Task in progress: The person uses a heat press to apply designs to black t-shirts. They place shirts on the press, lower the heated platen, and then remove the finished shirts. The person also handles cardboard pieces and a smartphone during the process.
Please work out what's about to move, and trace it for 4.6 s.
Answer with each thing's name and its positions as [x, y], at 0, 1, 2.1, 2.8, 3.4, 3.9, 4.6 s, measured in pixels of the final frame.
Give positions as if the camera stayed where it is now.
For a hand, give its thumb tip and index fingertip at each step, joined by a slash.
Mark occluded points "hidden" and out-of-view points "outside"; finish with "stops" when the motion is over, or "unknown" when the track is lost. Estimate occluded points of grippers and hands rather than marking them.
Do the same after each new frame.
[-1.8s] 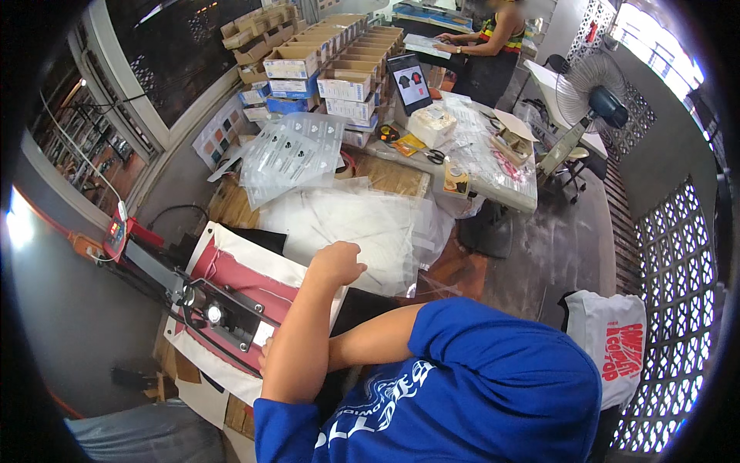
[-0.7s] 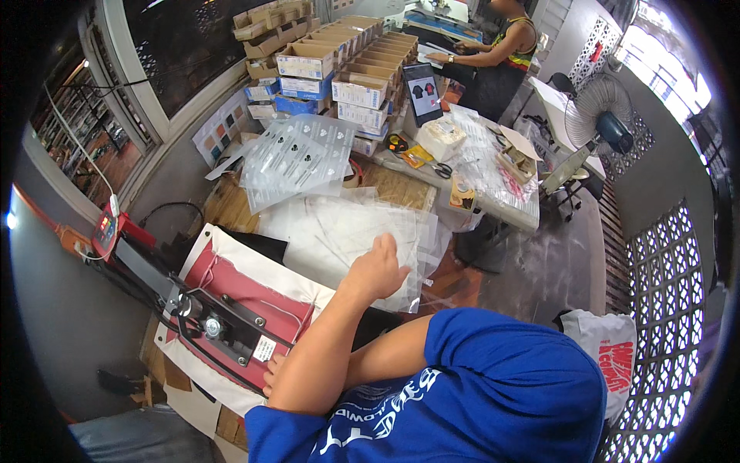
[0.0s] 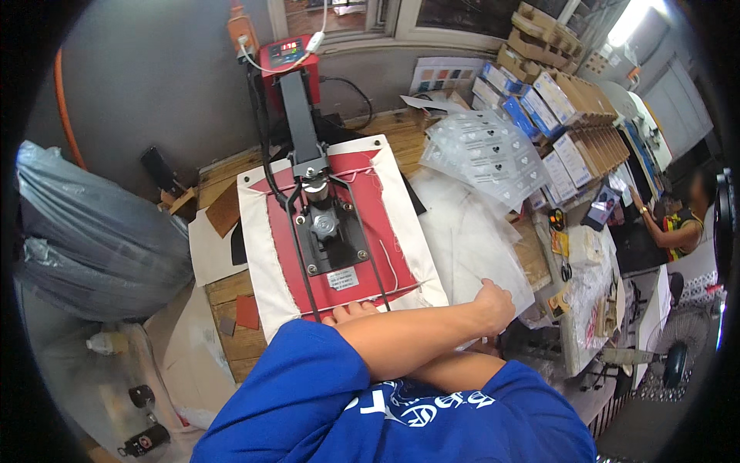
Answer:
black Geisha print t-shirt: hidden hidden [357, 164] [362, 334] [358, 322] [356, 311] [356, 338]
left hand: [493, 326]/[499, 310] [494, 328]/[502, 307] [502, 315]/[507, 300] [271, 329]/[281, 321] [280, 344]/[286, 331] [286, 365]/[295, 350] [234, 364]/[237, 351]

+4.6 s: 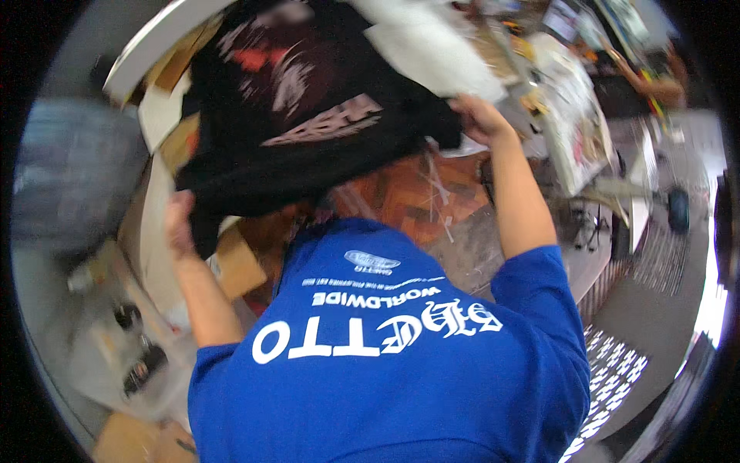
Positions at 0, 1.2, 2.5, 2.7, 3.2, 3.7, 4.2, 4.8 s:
black Geisha print t-shirt: [301, 104] [515, 377] stops
black 86 Street Division t-shirt: hidden [404, 446] [553, 415] [565, 390] [501, 372] [366, 229] [277, 56] [298, 99]
left hand: [183, 193]/[188, 183] [552, 282]/[561, 273] [588, 412]/[610, 395] [608, 360]/[622, 355] [492, 350]/[470, 352] [245, 297]/[239, 293] unknown
right hand: [451, 104]/[442, 102] [421, 418]/[418, 424] unknown

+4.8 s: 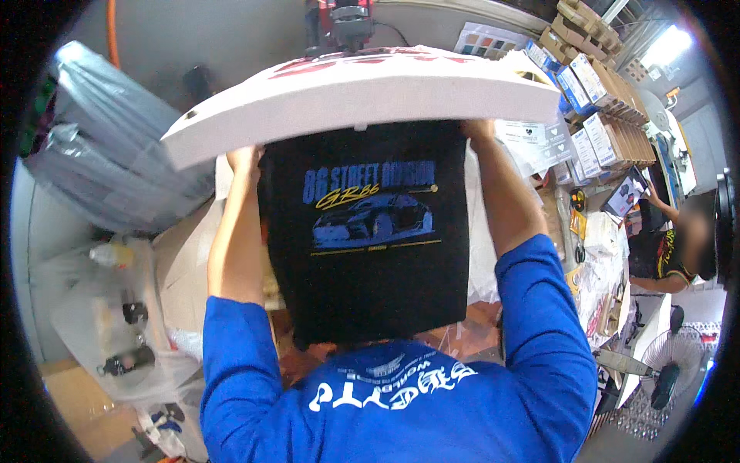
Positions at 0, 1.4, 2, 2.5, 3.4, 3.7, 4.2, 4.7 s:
red and white heat press: [358, 87] [313, 129] [319, 148] [366, 162] [376, 154] [383, 179] [408, 208] hidden
black 86 Street Division t-shirt: [368, 226] [375, 261] [346, 300] [400, 273] stops
left hand: [250, 133]/[248, 131] [309, 266]/[303, 254] [312, 269]/[308, 263] [275, 231]/[271, 218] [372, 171]/[373, 156] [413, 216]/[400, 179] [419, 222]/[404, 185] [436, 282]/[426, 242]
right hand: [458, 109]/[461, 109] outside [381, 264]/[386, 252] [370, 240]/[370, 227] [360, 232]/[363, 205] [422, 396]/[424, 395] outside outside

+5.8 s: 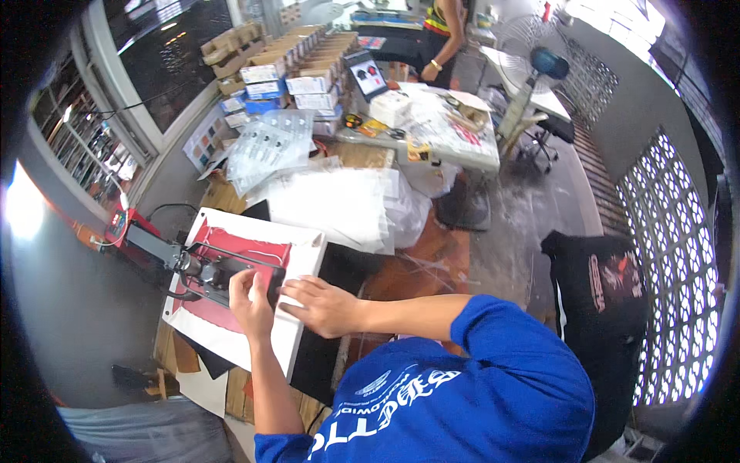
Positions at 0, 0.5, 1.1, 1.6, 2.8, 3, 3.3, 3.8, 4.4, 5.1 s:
red and white heat press: [237, 275] [223, 269] [220, 265] [207, 270] [208, 268] [203, 265] [203, 266] [195, 270] stops
black 86 Street Division t-shirt: [335, 289] [335, 289] [335, 289] [335, 289] [335, 289] [335, 289] [335, 289] [326, 328] [342, 318] [326, 316]
left hand: [258, 275]/[256, 273] [324, 157]/[318, 155] [325, 209]/[318, 204] [328, 203]/[321, 199] [338, 201]/[329, 203] [342, 203]/[330, 206] [345, 203]/[335, 204] [200, 278]/[196, 265] [224, 367]/[215, 365] [260, 363]/[257, 360]
right hand: [317, 324]/[299, 311] [281, 323]/[270, 325] [286, 328]/[274, 322] [280, 316]/[262, 307] [288, 319]/[271, 309] [278, 316]/[259, 303] [285, 316]/[268, 305] [328, 308]/[327, 304] [367, 309]/[362, 305] [351, 311]/[361, 317]

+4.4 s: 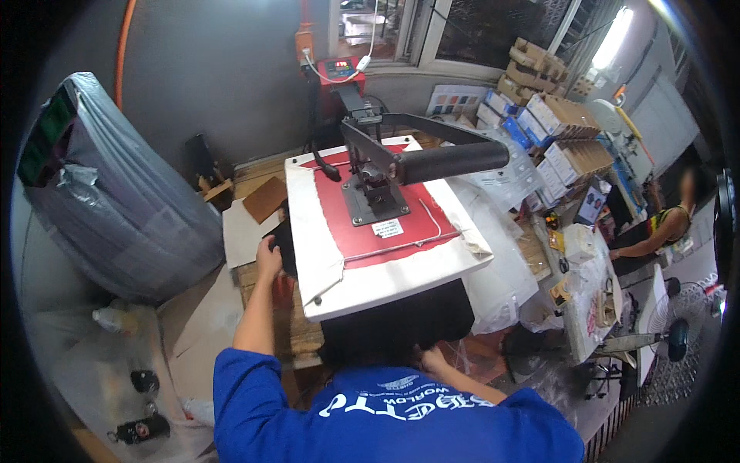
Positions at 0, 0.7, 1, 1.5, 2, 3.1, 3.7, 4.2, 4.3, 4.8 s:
black 86 Street Division t-shirt: [387, 324] [394, 323] [408, 323] [554, 403] [429, 407] [386, 283] [385, 289] [388, 279] [392, 278] [388, 273]
left hand: [276, 246]/[272, 236] [321, 296]/[322, 292] [418, 365]/[433, 366] [490, 387]/[506, 379] [331, 425]/[337, 415] [262, 207]/[260, 206] [325, 372]/[334, 375] [358, 243]/[357, 232] [361, 209]/[358, 198] [311, 225]/[308, 213]
right hand: [414, 345]/[413, 337] [419, 345]/[415, 354] [433, 304]/[432, 283] [634, 392]/[648, 380] [521, 374]/[513, 368] [457, 157]/[466, 145] [470, 322]/[462, 331] [465, 326]/[473, 310] [464, 325]/[474, 309] [470, 308]/[477, 295]

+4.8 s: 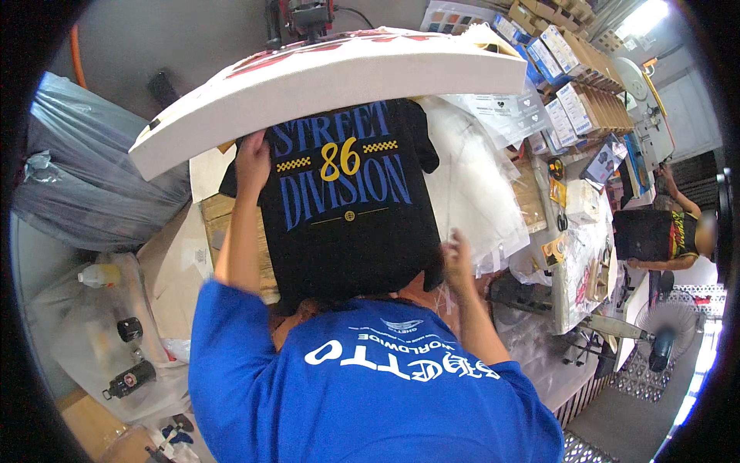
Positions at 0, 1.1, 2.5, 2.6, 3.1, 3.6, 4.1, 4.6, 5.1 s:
red and white heat press: [324, 75] [291, 121] [326, 125] [320, 123] [321, 126] [327, 128] [330, 132] [329, 130] [320, 128]
black 86 Street Division t-shirt: [345, 197] [337, 257] [329, 258] stops
left hand: [265, 144]/[262, 132] [287, 248]/[278, 238] [290, 315]/[288, 313] [306, 350]/[306, 351] [328, 356]/[326, 358] [279, 318]/[291, 322] [254, 310]/[259, 315] [273, 300]/[276, 300] [484, 206]/[497, 181]
right hand: [443, 246]/[454, 232] [329, 187]/[367, 129] [315, 210]/[326, 192] [315, 213]/[324, 189] [313, 214]/[324, 190] [326, 215]/[332, 200] [336, 217]/[334, 206] [330, 221]/[328, 209] [304, 217]/[306, 205]

